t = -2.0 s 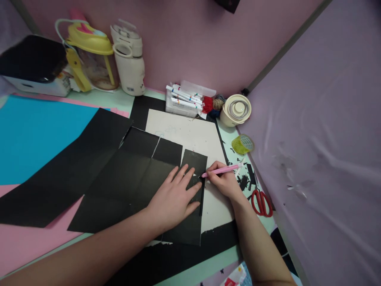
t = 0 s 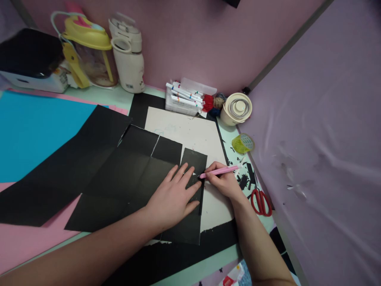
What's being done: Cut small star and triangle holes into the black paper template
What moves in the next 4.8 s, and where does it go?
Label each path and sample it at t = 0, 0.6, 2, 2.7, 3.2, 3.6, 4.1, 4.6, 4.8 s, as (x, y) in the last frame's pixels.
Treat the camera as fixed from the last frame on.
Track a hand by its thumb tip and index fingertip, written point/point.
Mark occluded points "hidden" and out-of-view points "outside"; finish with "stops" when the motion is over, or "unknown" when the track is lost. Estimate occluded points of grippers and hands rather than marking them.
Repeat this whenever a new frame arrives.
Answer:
pink craft knife: (219, 172) (221, 170) (220, 171) (221, 170) (221, 169) (226, 169) (223, 169) (224, 169) (227, 169)
right hand: (206, 174)/(207, 175) (207, 173)/(209, 174) (207, 174)/(207, 175) (207, 173)/(209, 174) (209, 171)/(210, 173) (212, 167)/(211, 171) (208, 168)/(210, 174) (209, 168)/(210, 173) (211, 166)/(209, 167)

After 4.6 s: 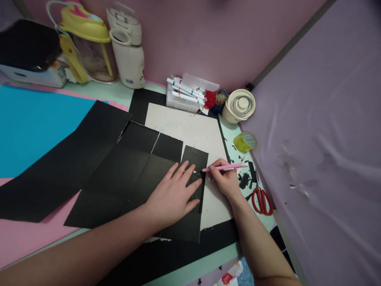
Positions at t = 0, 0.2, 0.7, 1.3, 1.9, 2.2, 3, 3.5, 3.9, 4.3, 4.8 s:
pink craft knife: (225, 168) (228, 167) (228, 176) (226, 177) (223, 182) (220, 185) (222, 185) stops
right hand: (210, 166)/(210, 171) (212, 164)/(209, 166) (209, 172)/(211, 175) (208, 171)/(209, 176) (206, 174)/(207, 178) stops

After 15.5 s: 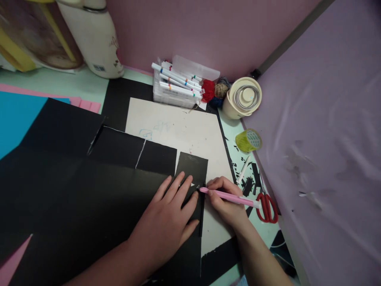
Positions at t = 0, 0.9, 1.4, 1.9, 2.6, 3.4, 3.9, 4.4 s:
pink craft knife: (230, 197) (229, 196) (221, 192) (212, 189) (251, 172) (229, 195) (232, 196) (236, 182)
right hand: (209, 190)/(212, 193) (210, 191)/(211, 192) (209, 191)/(209, 186) (203, 189)/(201, 193) (241, 160)/(247, 164) (212, 190)/(205, 186) (217, 191)/(209, 189) (223, 179)/(211, 180)

